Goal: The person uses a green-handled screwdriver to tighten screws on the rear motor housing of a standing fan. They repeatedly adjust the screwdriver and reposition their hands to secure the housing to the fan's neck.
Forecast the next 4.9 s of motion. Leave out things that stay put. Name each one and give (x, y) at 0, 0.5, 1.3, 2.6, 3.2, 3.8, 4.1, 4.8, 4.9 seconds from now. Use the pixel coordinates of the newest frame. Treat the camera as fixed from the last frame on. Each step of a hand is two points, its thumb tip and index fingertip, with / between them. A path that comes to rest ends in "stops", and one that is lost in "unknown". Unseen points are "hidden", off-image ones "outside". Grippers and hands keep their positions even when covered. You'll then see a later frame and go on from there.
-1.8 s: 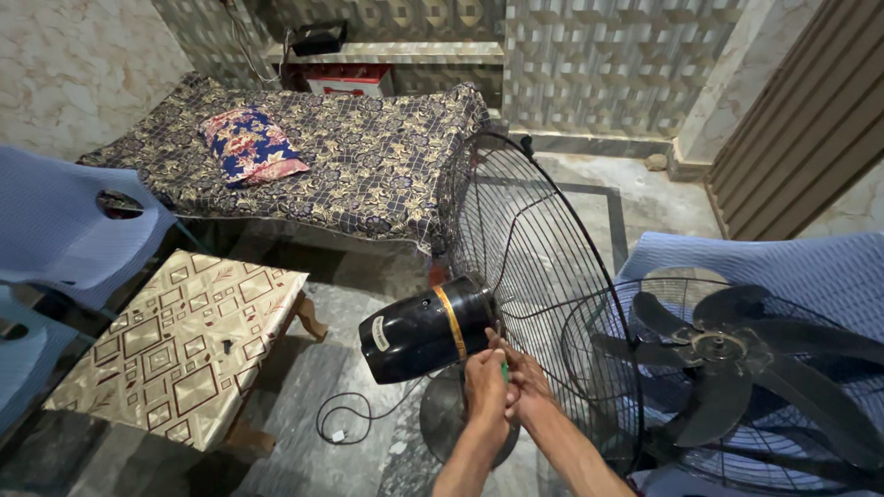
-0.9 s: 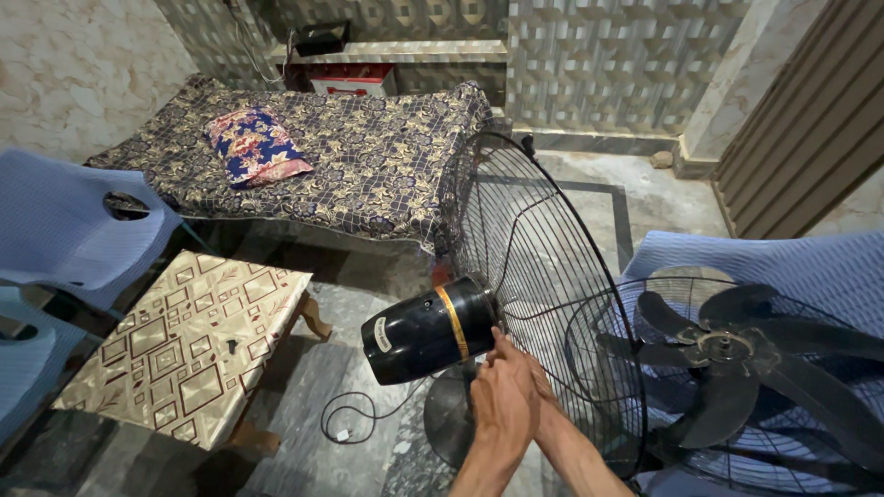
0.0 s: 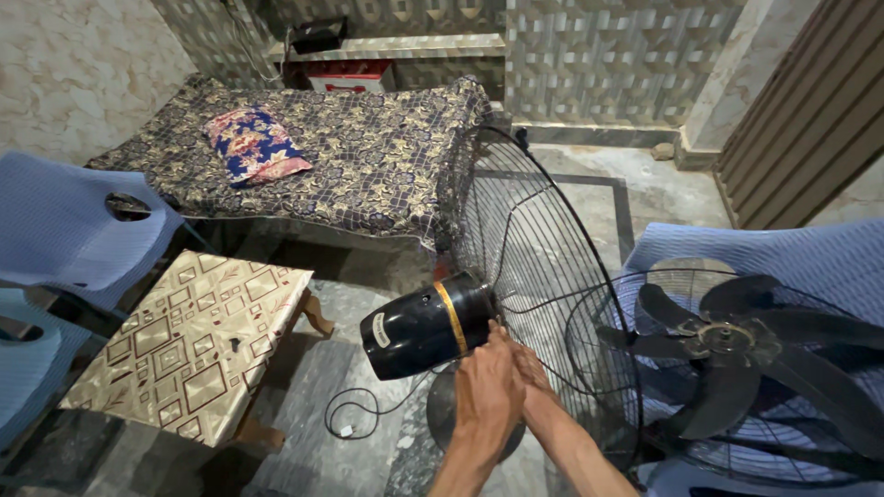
left hand: (505, 353)/(490, 327) (514, 353)/(490, 321) (503, 361)/(502, 325) (516, 369)/(518, 334) (521, 368)/(511, 337) (501, 373)/(507, 337) (495, 367)/(500, 333) stops
right hand: (487, 348)/(477, 344) (483, 347)/(468, 340) (508, 339)/(497, 322) (503, 336)/(489, 320) (495, 340)/(480, 325) (494, 345)/(483, 329) (505, 339)/(493, 329) stops

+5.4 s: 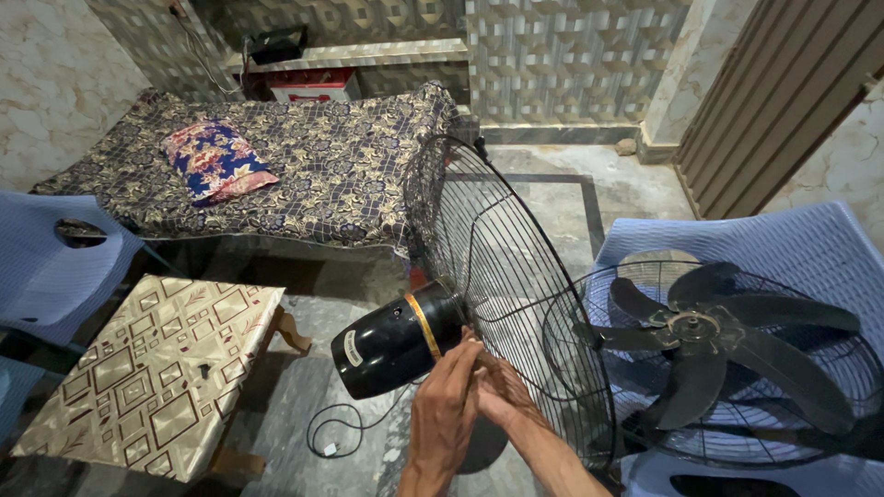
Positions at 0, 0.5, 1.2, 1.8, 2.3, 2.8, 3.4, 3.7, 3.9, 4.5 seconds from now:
left hand: (470, 379)/(473, 344) (475, 382)/(479, 342) (482, 373)/(481, 341) (484, 370)/(485, 337) (489, 371)/(492, 338) (485, 371)/(491, 336) (488, 371)/(495, 333) (492, 370)/(495, 337) (494, 369)/(495, 341) (492, 389)/(501, 347)
right hand: (479, 344)/(467, 332) (481, 347)/(472, 331) (462, 366)/(461, 337) (468, 376)/(463, 355) (478, 374)/(467, 360) (476, 368)/(464, 355) (491, 354)/(477, 335) (493, 345)/(476, 328) (477, 360)/(469, 339) (483, 359)/(477, 335)

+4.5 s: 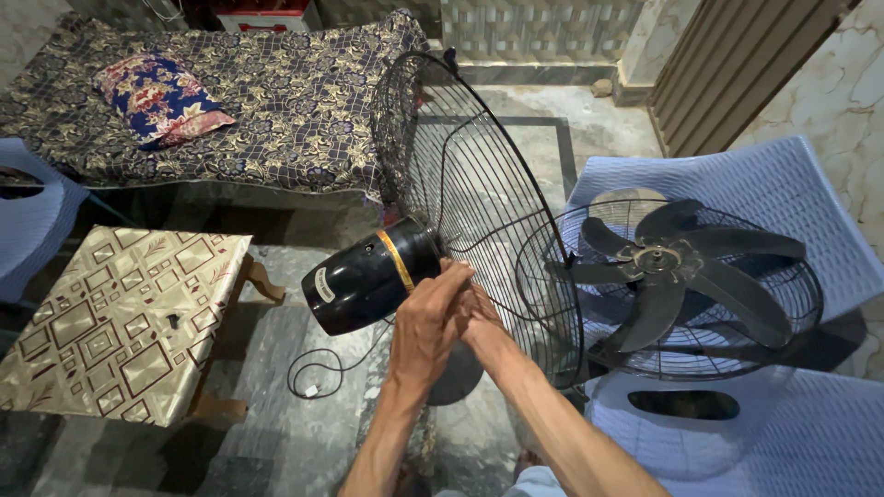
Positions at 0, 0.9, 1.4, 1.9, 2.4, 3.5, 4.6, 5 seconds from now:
right hand: (452, 292)/(446, 269) (448, 303)/(442, 277) (449, 300)/(442, 275) (440, 300)/(437, 276) (434, 300)/(437, 277) (452, 293)/(455, 265) stops

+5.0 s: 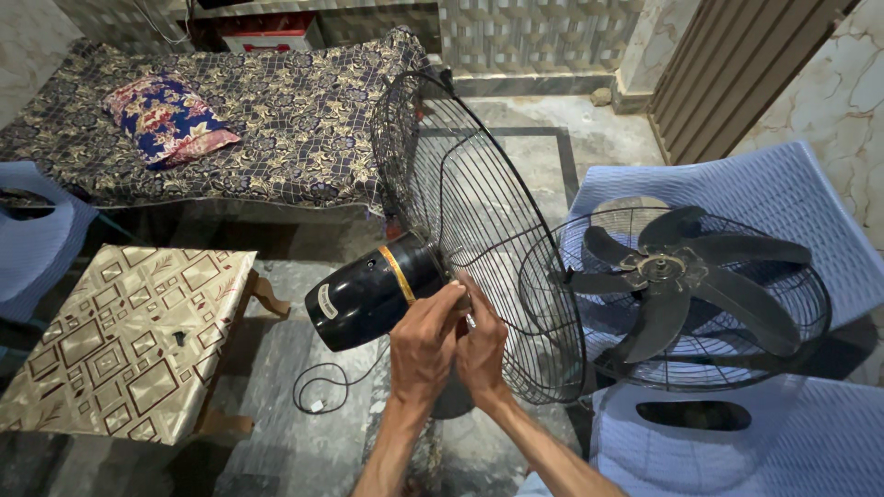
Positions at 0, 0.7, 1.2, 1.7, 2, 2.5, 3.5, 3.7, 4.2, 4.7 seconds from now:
green-handled screwdriver: (460, 306) (441, 299) (421, 284) (421, 279) (421, 277) (441, 279) (444, 271) (439, 274) (432, 272) (420, 269)
left hand: (458, 315)/(457, 287) (435, 314)/(435, 285) (412, 300)/(409, 274) (409, 296)/(405, 267) (405, 292)/(403, 266) (420, 292)/(420, 263) (431, 288)/(434, 280) (438, 266)/(450, 280) (448, 270)/(446, 279) (454, 277)/(453, 271)
right hand: (457, 310)/(463, 273) (447, 293)/(438, 291) (448, 275)/(445, 275) (443, 267)/(436, 269) (438, 269)/(431, 266) (436, 291)/(445, 282) (422, 259)/(427, 244) (421, 266)/(422, 254) (421, 276)/(419, 253) (429, 277)/(414, 234)

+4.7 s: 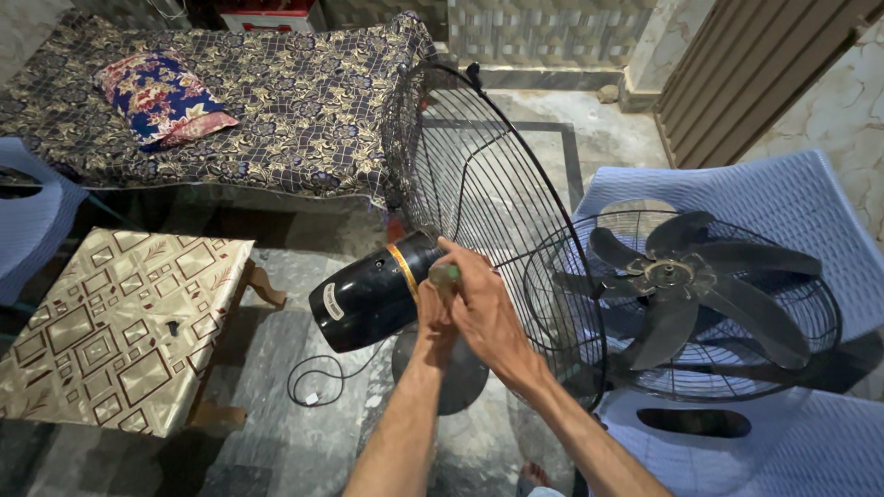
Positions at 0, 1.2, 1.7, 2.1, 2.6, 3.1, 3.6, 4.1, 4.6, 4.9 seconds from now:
left hand: (471, 280)/(469, 274) (417, 292)/(407, 276) (602, 450)/(611, 394) (547, 376)/(543, 333) (502, 297)/(493, 276) (505, 271)/(480, 277) (497, 265)/(471, 252) (494, 264)/(470, 255) (458, 227)/(453, 257) (435, 216)/(451, 234)
right hand: (453, 285)/(439, 239) (449, 281)/(453, 258) (436, 277)/(440, 252) (439, 279)/(438, 253) (459, 314)/(460, 274) (457, 305)/(445, 277) (467, 305)/(454, 290) (462, 306)/(446, 283) (451, 309)/(437, 270) (450, 300)/(440, 265)

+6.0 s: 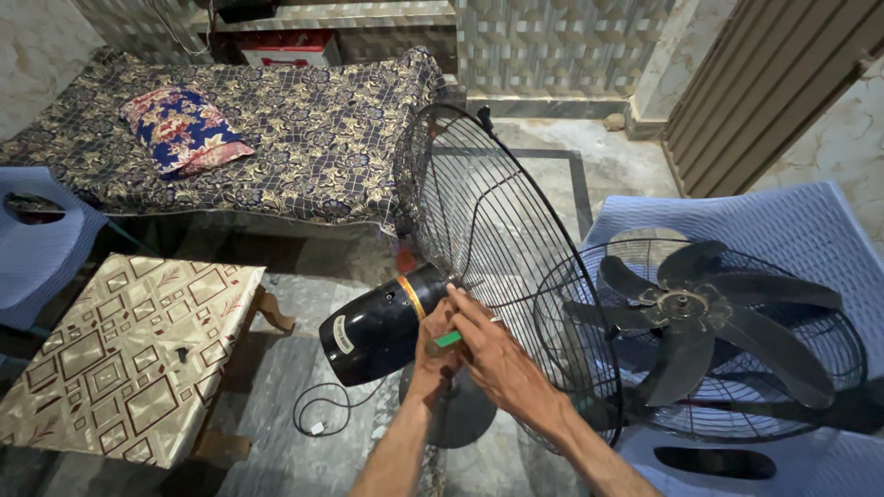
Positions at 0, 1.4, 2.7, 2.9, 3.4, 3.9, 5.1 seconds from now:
green-handled screwdriver: (445, 341) (447, 340) (448, 339) (447, 338) (448, 342) (450, 355) (472, 404)
right hand: (465, 353)/(450, 319) (463, 350)/(455, 328) (463, 349)/(454, 323) (463, 350)/(453, 320) (464, 348)/(452, 318) (463, 359)/(450, 325) (481, 392)/(464, 380)

